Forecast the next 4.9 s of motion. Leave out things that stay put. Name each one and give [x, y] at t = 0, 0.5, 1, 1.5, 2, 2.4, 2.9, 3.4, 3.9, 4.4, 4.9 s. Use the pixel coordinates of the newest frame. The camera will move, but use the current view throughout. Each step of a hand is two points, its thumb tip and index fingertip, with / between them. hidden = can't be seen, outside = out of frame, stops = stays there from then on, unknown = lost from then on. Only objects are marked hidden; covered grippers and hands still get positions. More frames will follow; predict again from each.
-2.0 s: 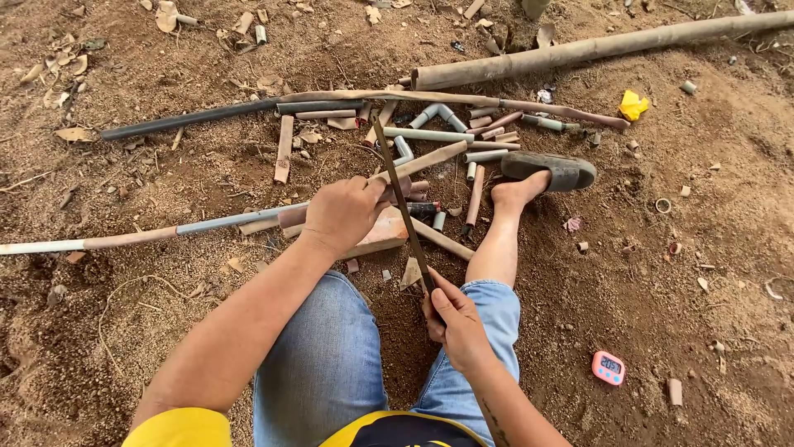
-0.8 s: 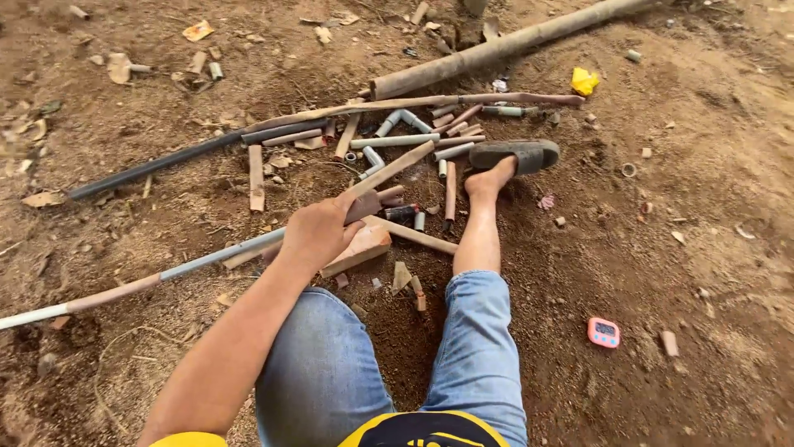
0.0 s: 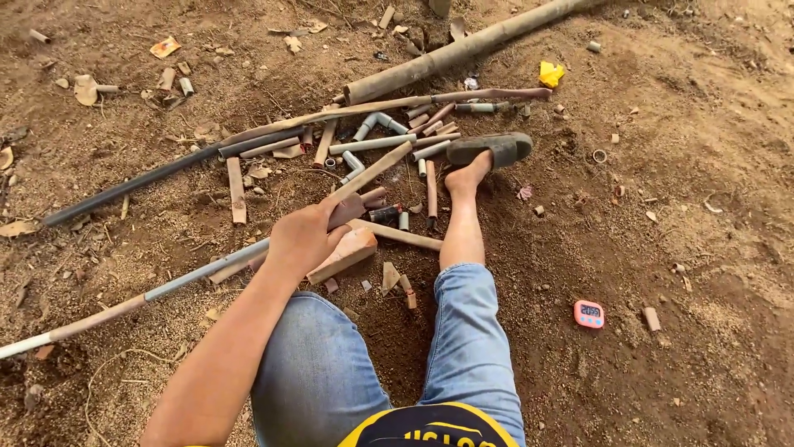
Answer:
long metal file: hidden hidden [402, 223] [334, 205] [349, 216] [356, 238] [350, 258] [324, 211] [338, 236] [360, 265] [348, 242]
reddish-brown wooden stick: [340, 212] [341, 210] [334, 222] [330, 218] [323, 222] [327, 219] [311, 228] [324, 227] stops
left hand: [345, 232]/[335, 201] [346, 225]/[340, 196] [338, 236]/[325, 226] [334, 229]/[322, 227] [321, 224]/[313, 220] [325, 229]/[314, 225] [313, 221]/[294, 236] [316, 229]/[313, 233] [316, 237]/[310, 239] [315, 232]/[306, 240] [305, 235]/[303, 237]
right hand: [499, 144]/[481, 144] [498, 140]/[479, 139] [413, 280]/[402, 277] [383, 276]/[370, 238] [400, 291]/[385, 253] [392, 287]/[377, 248] [401, 335]/[386, 293] [375, 276]/[358, 237] [387, 303]/[368, 259] [410, 337]/[394, 296] [373, 284]/[359, 246]

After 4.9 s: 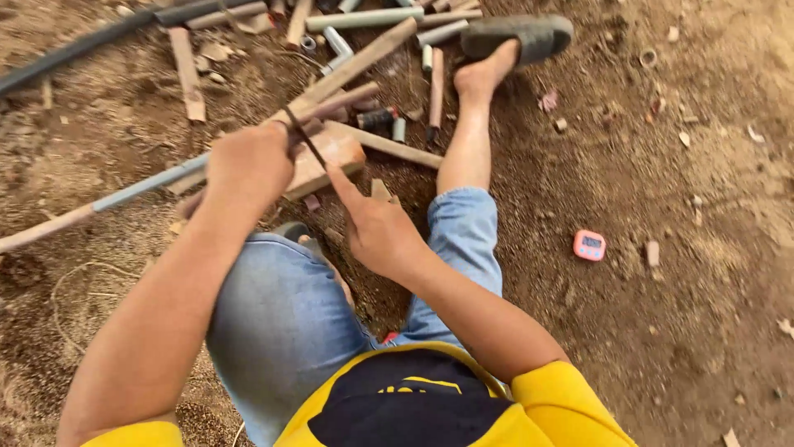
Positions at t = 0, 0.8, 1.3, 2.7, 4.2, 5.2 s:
long metal file: [321, 161] [328, 193] [330, 178] [316, 158] [366, 194] [347, 183]
reddish-brown wooden stick: [290, 139] [282, 133] [277, 128] [292, 144] [311, 143] [296, 141]
left hand: [271, 151]/[270, 152] [289, 148]/[269, 152] [285, 146]/[281, 156] [301, 148]/[290, 163] [315, 155]/[307, 168] [310, 142]/[306, 152]
right hand: [350, 212]/[334, 167] [379, 261]/[356, 213] [393, 247]/[373, 209] [369, 226]/[351, 185] [429, 276]/[411, 238] [406, 261]/[388, 218]

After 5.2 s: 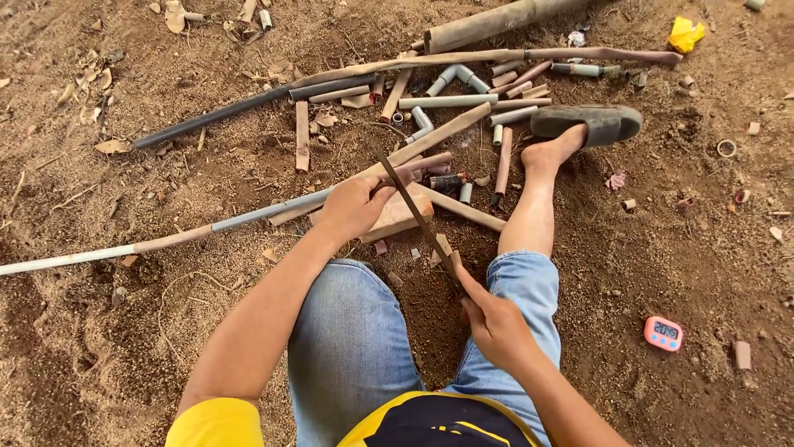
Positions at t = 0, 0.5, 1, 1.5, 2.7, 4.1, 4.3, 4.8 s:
long metal file: [423, 225] [425, 229] [403, 185] [428, 239] [420, 233] [414, 212] [403, 186] [405, 206]
left hand: [395, 187]/[390, 194] [388, 179]/[376, 194] [395, 186]/[383, 199] [391, 190]/[380, 198] [396, 200]/[381, 213] [383, 214]/[366, 205] [390, 216]/[374, 207] [380, 192]/[369, 196]
right hand: [468, 306]/[457, 261] [472, 322]/[462, 280] [443, 260]/[433, 220] [476, 326]/[465, 287] [462, 317]/[451, 274] [461, 293]/[446, 250] [446, 254]/[430, 213] [458, 293]/[442, 250]

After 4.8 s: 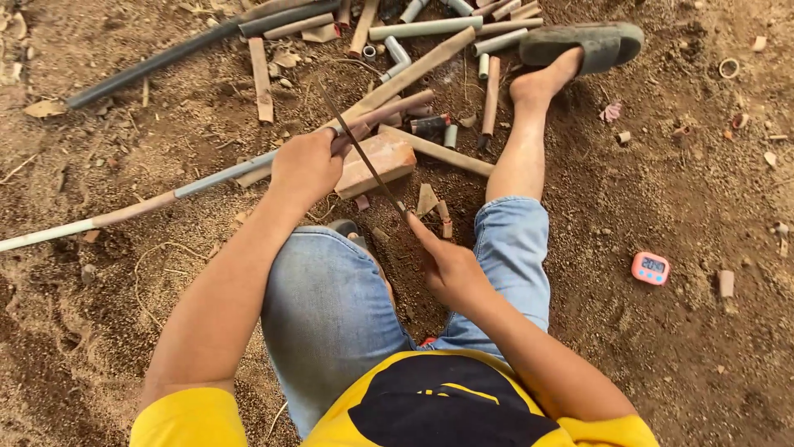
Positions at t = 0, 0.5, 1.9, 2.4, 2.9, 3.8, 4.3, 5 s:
long metal file: [370, 166] [374, 172] [368, 149] [410, 186] [373, 130] [362, 148] [380, 180] [383, 184]
reddish-brown wooden stick: [341, 139] [348, 156] [353, 164] [359, 158] [368, 150] [349, 149] [343, 150] [340, 140]
left hand: [343, 151]/[333, 156] [350, 176]/[337, 171] [353, 169]/[357, 176] [358, 167]/[358, 170] [369, 162]/[371, 173] [343, 162]/[341, 160] [339, 159]/[335, 159] [340, 144]/[331, 157]
right hand: [432, 254]/[412, 211] [418, 234]/[402, 197] [417, 236]/[407, 194] [456, 269]/[448, 231] [417, 218]/[413, 174] [402, 210]/[390, 168] [433, 260]/[418, 220] [430, 267]/[415, 224]

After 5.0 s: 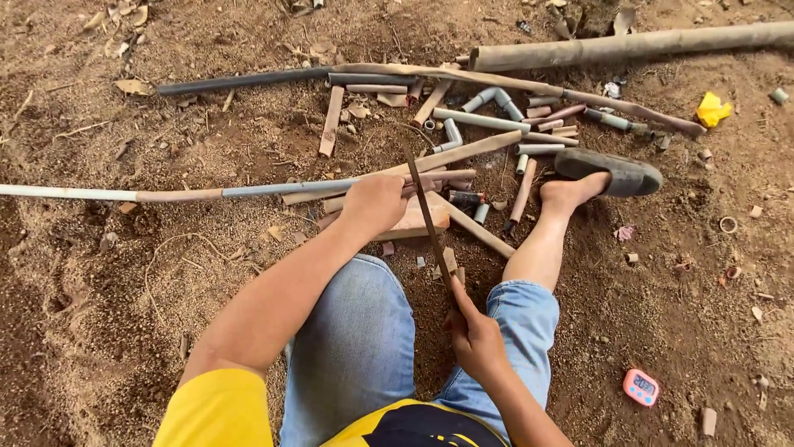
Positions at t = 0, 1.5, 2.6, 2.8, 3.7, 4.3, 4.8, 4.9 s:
long metal file: [433, 236] [442, 255] [437, 180] [443, 226] [454, 222] [445, 236] [441, 224] [443, 235]
reddish-brown wooden stick: [404, 189] [409, 189] [425, 195] [415, 180] [419, 177] [419, 182] stops
left hand: [404, 192]/[391, 201] [410, 194]/[405, 204] [440, 201]/[421, 199] [423, 183]/[409, 174] [417, 180]/[412, 165] [429, 186]/[412, 172] [423, 187]/[413, 170] [423, 188]/[411, 177]
right hand: [458, 323]/[454, 279] [463, 339]/[463, 312] [458, 253]/[455, 232] [465, 288]/[457, 266] [475, 316]/[468, 290] [467, 320]/[459, 295] stops

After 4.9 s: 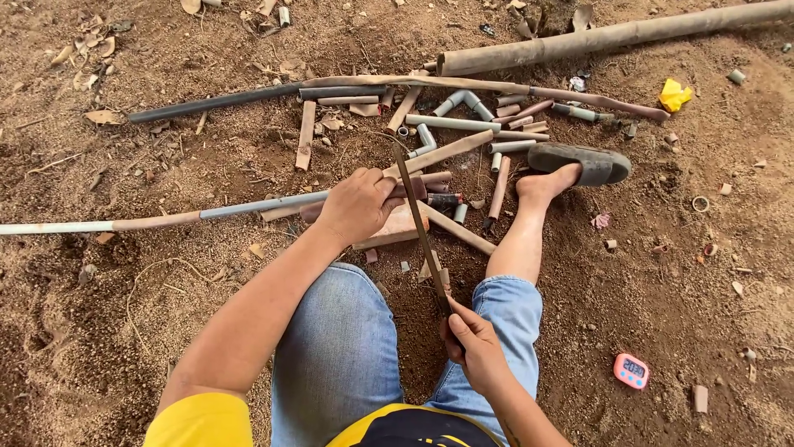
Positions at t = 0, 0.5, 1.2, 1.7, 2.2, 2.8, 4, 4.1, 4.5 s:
long metal file: [424, 241] [419, 229] [422, 241] [419, 223] [412, 198] [423, 216] [425, 242] [424, 241] [413, 213]
left hand: [400, 195]/[388, 185] [399, 186]/[383, 180] [400, 191]/[381, 184] [403, 194]/[387, 185] [407, 209]/[393, 193] [404, 213]/[394, 203] [408, 207]/[394, 190] [407, 204]/[394, 188] [400, 204]/[386, 195]
right hand: [452, 319]/[441, 296] [449, 310]/[438, 288] [449, 322]/[438, 298] [444, 303]/[436, 282] [440, 272]/[432, 251] [449, 292]/[438, 271] [453, 325]/[444, 301] [450, 318]/[441, 295] [438, 285]/[430, 271]

